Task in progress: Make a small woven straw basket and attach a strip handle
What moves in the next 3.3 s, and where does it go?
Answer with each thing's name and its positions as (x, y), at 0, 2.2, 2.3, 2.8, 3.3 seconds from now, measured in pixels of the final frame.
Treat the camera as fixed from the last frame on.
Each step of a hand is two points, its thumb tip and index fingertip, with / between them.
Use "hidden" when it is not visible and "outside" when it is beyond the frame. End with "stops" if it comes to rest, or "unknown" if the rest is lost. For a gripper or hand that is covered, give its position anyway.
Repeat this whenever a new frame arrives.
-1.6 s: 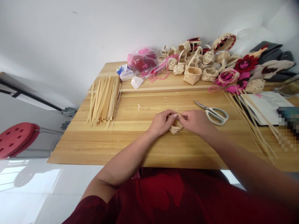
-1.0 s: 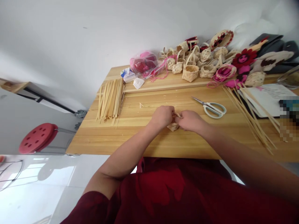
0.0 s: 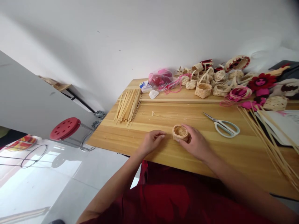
small round woven straw basket: (180, 133) (219, 136) stops
crumpled white tissue: (154, 94) (157, 95) (160, 94) (169, 101) (175, 116)
left hand: (164, 135)/(166, 134) (153, 93)/(155, 90) (160, 93)/(162, 91) (173, 110)/(171, 107) (169, 120)/(172, 119)
right hand: (178, 138)/(182, 124) (214, 141)/(220, 130) (214, 141)/(220, 131) (215, 138)/(222, 131) (216, 137)/(222, 129)

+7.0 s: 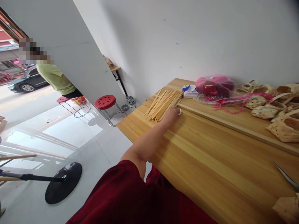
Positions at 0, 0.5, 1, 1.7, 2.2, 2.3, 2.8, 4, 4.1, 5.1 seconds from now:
small round woven straw basket: hidden hidden (244, 152) (235, 140) (233, 138) stops
thin straw strip: hidden hidden hidden (166, 118) (179, 122) (190, 131) (211, 148) (206, 166) (198, 170) (185, 160)
left hand: (183, 116)/(182, 112) (162, 112)/(162, 113) (161, 116)/(161, 118) (157, 132)/(160, 130) (165, 144)/(163, 142) (174, 155)/(172, 152) (188, 175)/(182, 172) (172, 155)/(174, 159) (172, 150)/(174, 154) (191, 170)/(190, 165)

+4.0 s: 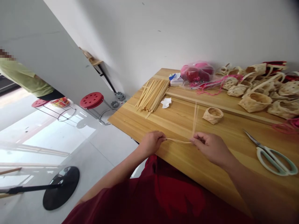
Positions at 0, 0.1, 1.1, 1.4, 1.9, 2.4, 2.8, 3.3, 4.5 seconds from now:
thin straw strip: (192, 141) (186, 145) (174, 139) (170, 135) (170, 133) hidden hidden hidden hidden
left hand: (164, 138)/(166, 141) (163, 134)/(166, 137) (179, 144)/(179, 142) (178, 139)/(174, 139) (175, 135)/(175, 133) (160, 112)/(160, 106) (165, 104)/(162, 101) (169, 104)/(165, 101) (157, 90)/(156, 91)
right hand: (189, 138)/(193, 144) (187, 146)/(191, 152) (174, 156)/(181, 160) (175, 152)/(177, 156) (172, 149)/(180, 157) (183, 140)/(182, 143) (185, 140)/(183, 143) (186, 140)/(184, 143) unknown

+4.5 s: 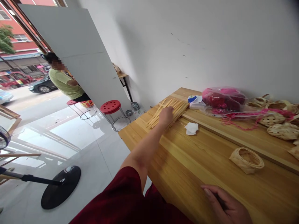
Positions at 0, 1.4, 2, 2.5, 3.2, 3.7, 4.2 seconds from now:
small round woven straw basket: (247, 161) (247, 161) (247, 161) (247, 161) (250, 165) (279, 176) (270, 172)
wide flat straw strip: hidden (277, 220) outside outside outside outside outside
left hand: (174, 112)/(173, 112) (208, 196)/(212, 193) outside outside (253, 180)/(251, 155) (283, 193)/(276, 158) (291, 206)/(264, 156)

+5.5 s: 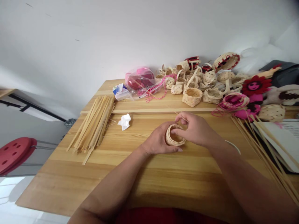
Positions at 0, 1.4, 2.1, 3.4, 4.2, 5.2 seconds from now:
small round woven straw basket: (176, 135) (174, 136) (173, 136) (162, 120) (167, 129) (171, 132)
wide flat straw strip: hidden (149, 114) (148, 122) (163, 126) stops
white-handled scissors: (232, 147) (232, 147) (232, 147) (214, 145) (198, 150) (195, 145)
left hand: (184, 153)/(180, 126) (182, 152)/(177, 129) (182, 153)/(179, 128) (172, 132)/(159, 111) (171, 141)/(172, 120) (172, 146)/(176, 124)
right hand: (174, 129)/(177, 124) (175, 129)/(175, 126) (175, 127)/(174, 124) (211, 147)/(215, 151) (199, 161)/(197, 160) (187, 145)/(194, 155)

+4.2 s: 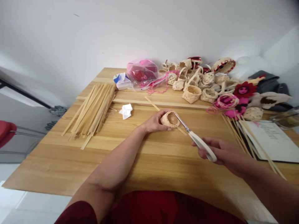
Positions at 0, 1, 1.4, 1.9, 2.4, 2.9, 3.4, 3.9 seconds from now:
small round woven straw basket: (170, 120) (173, 123) (173, 125) (168, 115) (143, 107) (118, 99) (149, 121) (110, 108)
white-handled scissors: (196, 139) (194, 135) (196, 138) (197, 137) (188, 129) (188, 129) (212, 133) hidden
left hand: (173, 131)/(174, 113) (173, 135)/(177, 116) (174, 137)/(179, 118) (170, 127)/(170, 107) (130, 107)/(143, 102) (120, 109)/(126, 91) (156, 131)/(150, 113) (106, 103)/(109, 104)
right hand: (198, 147)/(194, 148) (188, 134)/(192, 143) (188, 142)/(196, 147) (192, 142)/(192, 146) (182, 136)/(182, 135) (184, 135)/(183, 135) (208, 135)/(213, 140) unknown

